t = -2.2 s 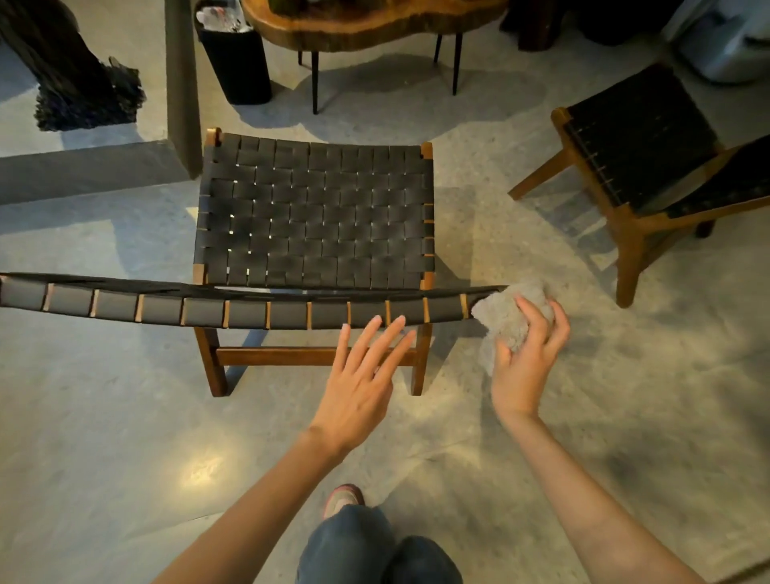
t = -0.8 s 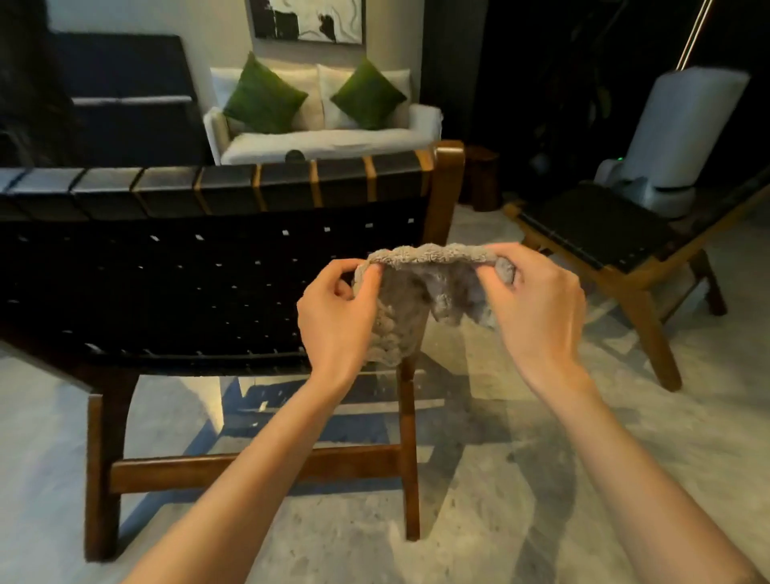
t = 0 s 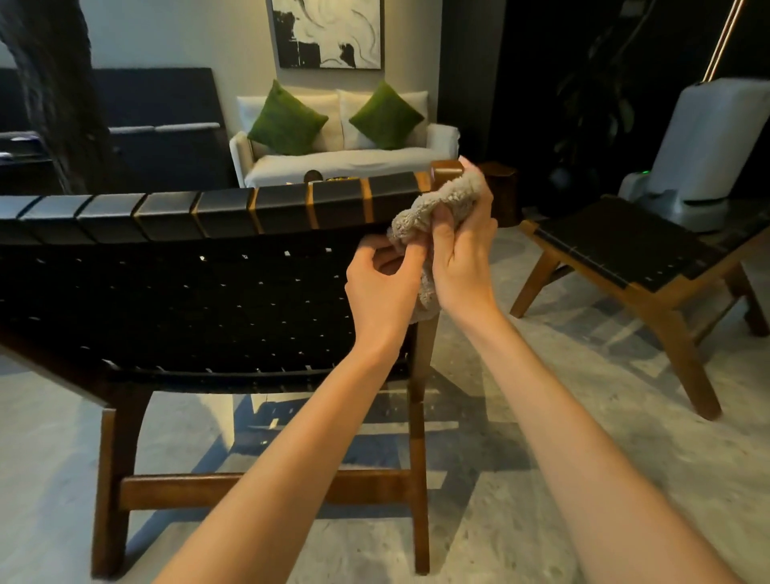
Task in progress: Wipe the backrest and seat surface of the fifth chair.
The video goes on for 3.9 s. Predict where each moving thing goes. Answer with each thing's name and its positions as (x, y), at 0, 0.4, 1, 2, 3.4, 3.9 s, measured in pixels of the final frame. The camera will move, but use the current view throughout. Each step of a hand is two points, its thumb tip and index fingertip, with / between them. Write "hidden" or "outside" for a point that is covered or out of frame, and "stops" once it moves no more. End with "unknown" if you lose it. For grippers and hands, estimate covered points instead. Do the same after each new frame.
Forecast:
gray cleaning cloth: (430, 229) (422, 290) (413, 361) (415, 420) (420, 516) (423, 559)
left hand: (418, 235)/(409, 235) (415, 294)/(406, 288) (407, 367)/(402, 363) (408, 406)/(412, 403) (416, 509)/(414, 505) (414, 534)/(398, 532)
right hand: (439, 204)/(462, 166) (429, 276)/(447, 245) (424, 357)/(427, 347) (423, 406)/(420, 420) (423, 495)/(420, 506) (423, 526)/(428, 528)

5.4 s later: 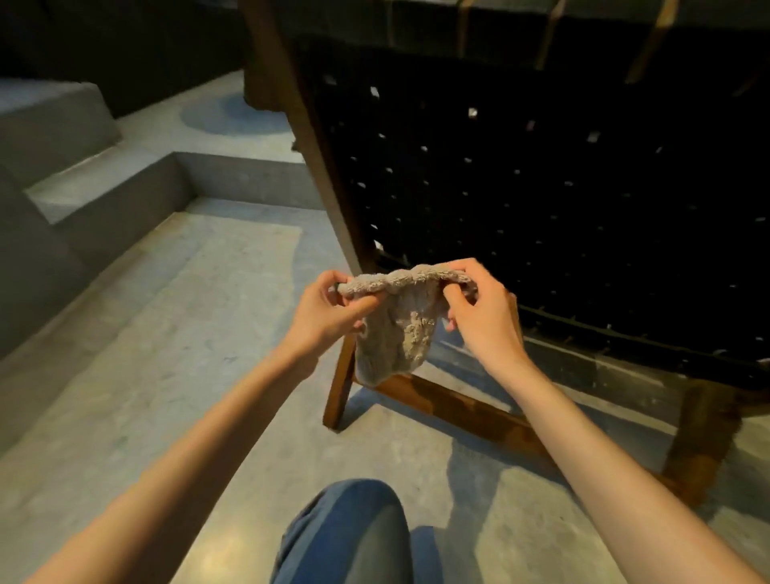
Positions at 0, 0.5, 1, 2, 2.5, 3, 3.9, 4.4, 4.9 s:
gray cleaning cloth: (401, 315) (237, 70) (304, 7) (285, 83) (305, 120) (341, 238) (384, 266) (443, 283) (629, 344)
left hand: (376, 297)/(360, 292) (193, 23)/(182, 10) outside (255, 61)/(223, 13) (295, 136)/(288, 101) (337, 239)/(348, 229) (371, 284)/(376, 279) (433, 301)/(428, 292) (618, 358)/(627, 327)
right hand: (447, 283)/(439, 272) (305, 60)/(285, 64) outside/(320, 27) (329, 77)/(355, 63) (310, 148)/(339, 110) (351, 250)/(360, 227) (394, 283)/(393, 250) (468, 307)/(461, 279) (666, 372)/(659, 356)

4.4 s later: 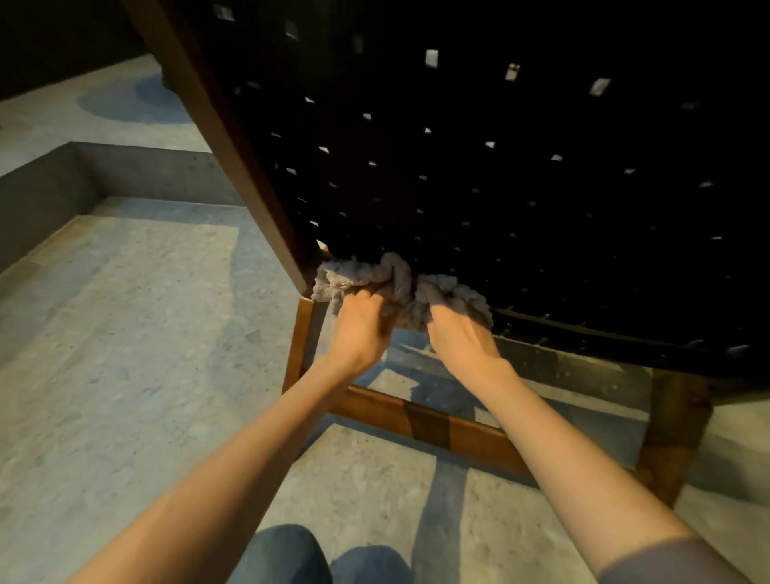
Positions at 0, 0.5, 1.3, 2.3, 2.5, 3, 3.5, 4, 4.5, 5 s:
gray cleaning cloth: (403, 289) (609, 344) (376, 396) (300, 356) (295, 378) (303, 390) (378, 425) (354, 409) (356, 405) (509, 450)
left hand: (392, 311)/(387, 300) (600, 362)/(605, 326) (335, 363)/(339, 357) (292, 348)/(297, 332) (287, 380)/(291, 363) (295, 400)/(282, 374) (328, 379)/(329, 368) (339, 398)/(341, 359) (337, 399)/(339, 370) (484, 441)/(489, 416)
right hand: (433, 314)/(423, 282) (649, 372)/(639, 354) (395, 381)/(391, 360) (306, 349)/(309, 333) (302, 378)/(308, 355) (318, 389)/(315, 370) (380, 389)/(387, 388) (359, 406)/(360, 368) (359, 425)/(363, 375) (520, 495)/(523, 439)

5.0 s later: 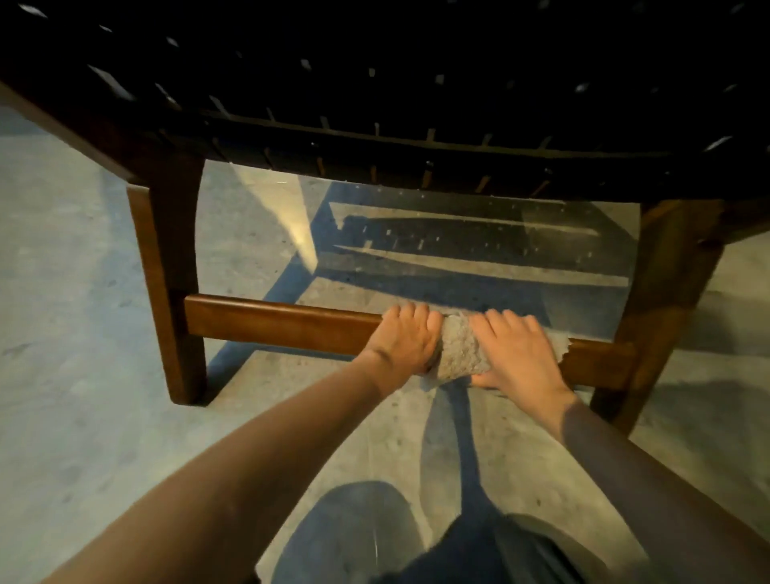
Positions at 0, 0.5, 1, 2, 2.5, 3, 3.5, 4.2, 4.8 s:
gray cleaning cloth: (461, 346) (527, 357) (294, 331) (312, 310) (252, 287) (195, 189) (187, 220) (353, 320) (556, 352)
left hand: (428, 340)/(433, 309) (500, 354)/(502, 317) (253, 360)/(253, 305) (246, 294)/(270, 274) (192, 320)/(199, 273) (145, 287)/(135, 210) (147, 295)/(133, 219) (320, 333)/(329, 277) (544, 322)/(562, 311)
right hand: (478, 394)/(479, 330) (530, 382)/(543, 328) (315, 339)/(310, 297) (338, 272)/(337, 263) (262, 255)/(295, 234) (183, 196)/(194, 183) (174, 227)/(183, 195) (366, 332)/(359, 300) (587, 367)/(574, 327)

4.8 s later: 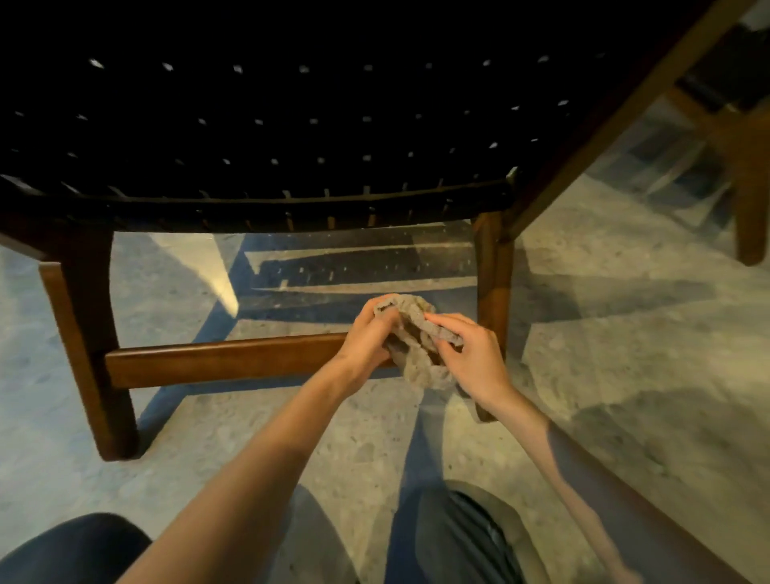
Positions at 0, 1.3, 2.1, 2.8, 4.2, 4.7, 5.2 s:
gray cleaning cloth: (414, 334) (473, 279) (497, 295) (437, 308) (314, 363) (305, 366) (311, 316)
left hand: (400, 313)/(411, 303) (486, 288)/(478, 268) (500, 254)/(489, 248) (342, 205)/(364, 184) (185, 334)/(174, 262) (164, 344)/(182, 315) (179, 255)/(191, 265)
right hand: (437, 340)/(423, 313) (502, 279)/(507, 250) (521, 265)/(512, 245) (560, 167)/(541, 143) (427, 309)/(430, 263) (408, 357)/(399, 315) (416, 234)/(424, 259)

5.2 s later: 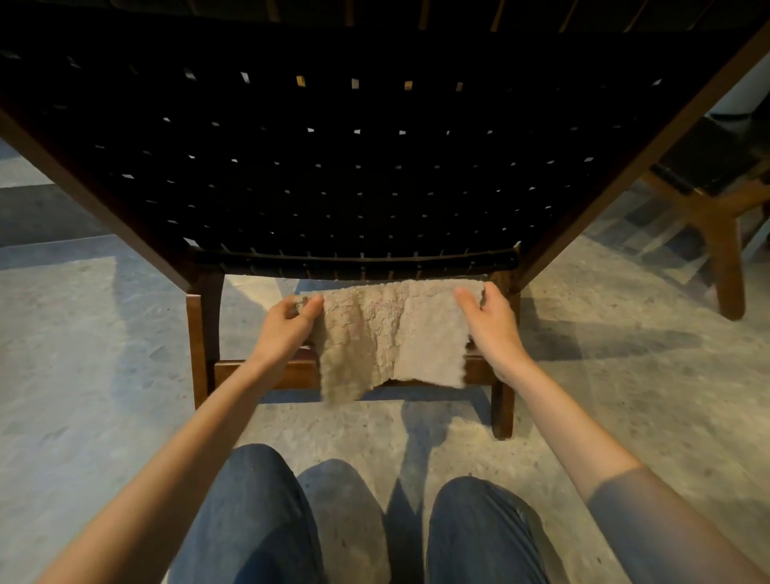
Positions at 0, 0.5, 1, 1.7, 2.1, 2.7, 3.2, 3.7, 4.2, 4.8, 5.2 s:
gray cleaning cloth: (391, 335) (422, 305) (441, 332) (503, 266) (630, 115) (567, 176) (651, 120) (531, 244) (531, 233) (618, 92) (514, 213)
left hand: (320, 295)/(320, 301) (374, 269)/(419, 272) (428, 301)/(422, 287) (488, 226)/(505, 233) (489, 209)/(515, 155) (450, 197)/(503, 135) (453, 206)/(506, 138) (436, 220)/(485, 168) (407, 218)/(456, 161) (407, 206)/(464, 148) (414, 206)/(467, 156)
right hand: (456, 288)/(460, 303) (417, 302)/(439, 266) (459, 307)/(471, 272) (503, 291)/(519, 239) (626, 143)/(664, 94) (561, 203)/(578, 176) (635, 145)/(649, 112) (523, 269)/(534, 229) (532, 265)/(538, 223) (614, 98)/(597, 79) (510, 232)/(486, 211)

